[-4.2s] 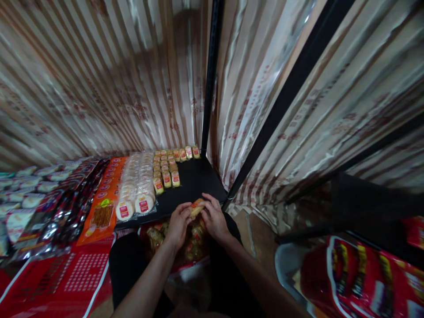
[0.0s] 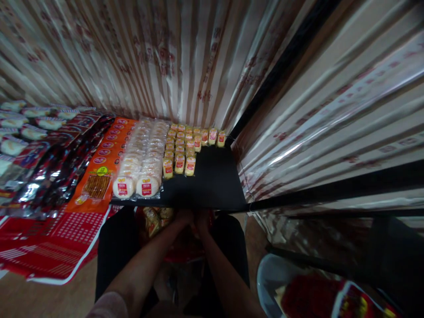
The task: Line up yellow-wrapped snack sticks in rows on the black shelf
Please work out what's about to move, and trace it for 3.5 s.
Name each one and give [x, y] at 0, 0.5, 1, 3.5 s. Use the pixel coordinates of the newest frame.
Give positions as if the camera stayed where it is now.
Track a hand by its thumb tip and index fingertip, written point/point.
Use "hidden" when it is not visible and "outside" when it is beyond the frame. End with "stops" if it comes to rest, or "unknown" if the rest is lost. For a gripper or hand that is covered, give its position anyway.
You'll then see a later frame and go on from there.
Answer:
yellow-wrapped snack stick: hidden hidden [188, 233] [208, 143]
left hand: [194, 210]/[197, 206] [190, 219]/[192, 208] [192, 235]/[191, 227] [211, 155]/[210, 149]

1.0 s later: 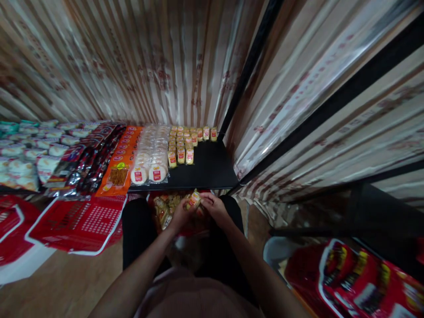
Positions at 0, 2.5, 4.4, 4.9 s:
yellow-wrapped snack stick: [193, 202] [203, 139] stops
left hand: [197, 205]/[195, 201] [207, 147]/[206, 143] [189, 194]/[189, 193] unknown
right hand: [201, 201]/[200, 196] [206, 146]/[206, 140] unknown

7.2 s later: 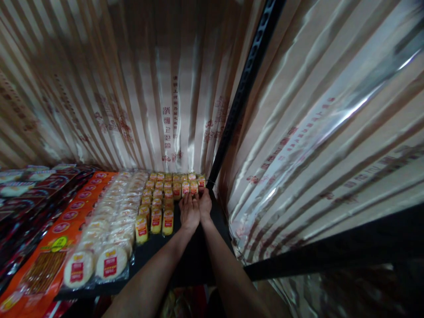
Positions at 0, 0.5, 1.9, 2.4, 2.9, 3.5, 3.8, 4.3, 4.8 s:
yellow-wrapped snack stick: hidden hidden hidden hidden [173, 303] [196, 268] [199, 235] [204, 203] [203, 188]
left hand: [194, 200]/[193, 194] [194, 202]/[195, 196] [174, 316]/[179, 314] unknown
right hand: [198, 195]/[198, 190] [197, 198]/[196, 190] outside/[172, 314] unknown

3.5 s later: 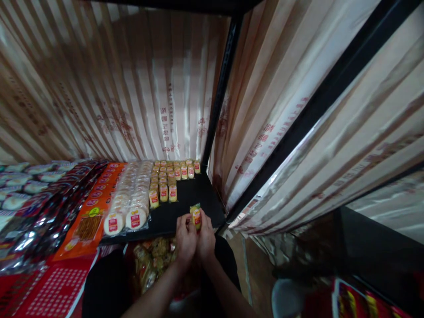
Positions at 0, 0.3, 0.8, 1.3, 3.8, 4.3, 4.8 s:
yellow-wrapped snack stick: [196, 216] [198, 200] [200, 179] [199, 170] stops
left hand: [189, 223]/[192, 217] [193, 203]/[195, 198] [201, 186]/[202, 180] [198, 178]/[197, 175] [158, 245]/[162, 243] [160, 243]/[163, 240] unknown
right hand: [196, 224]/[199, 209] [200, 205]/[201, 194] [201, 185]/[203, 176] [200, 174]/[203, 167] [162, 243]/[160, 241] unknown

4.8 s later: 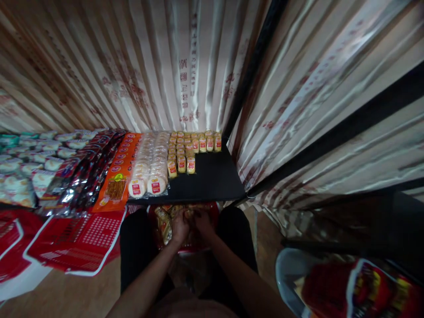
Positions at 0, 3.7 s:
yellow-wrapped snack stick: [189, 215] [196, 152]
right hand: [195, 215]/[190, 211] [212, 183]/[205, 178]

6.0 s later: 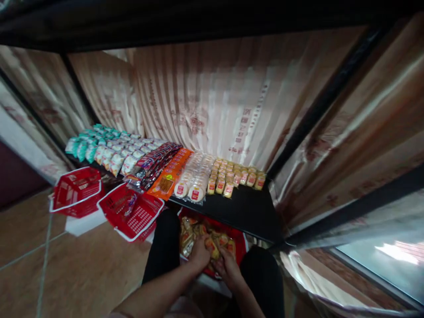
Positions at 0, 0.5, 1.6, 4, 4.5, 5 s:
yellow-wrapped snack stick: [212, 247] [214, 235] [245, 190] [238, 186] stops
left hand: [208, 248]/[210, 237] [211, 234]/[211, 223] [248, 200]/[246, 195] unknown
right hand: [217, 243]/[214, 248] [217, 241]/[217, 239] [246, 195]/[246, 194] unknown

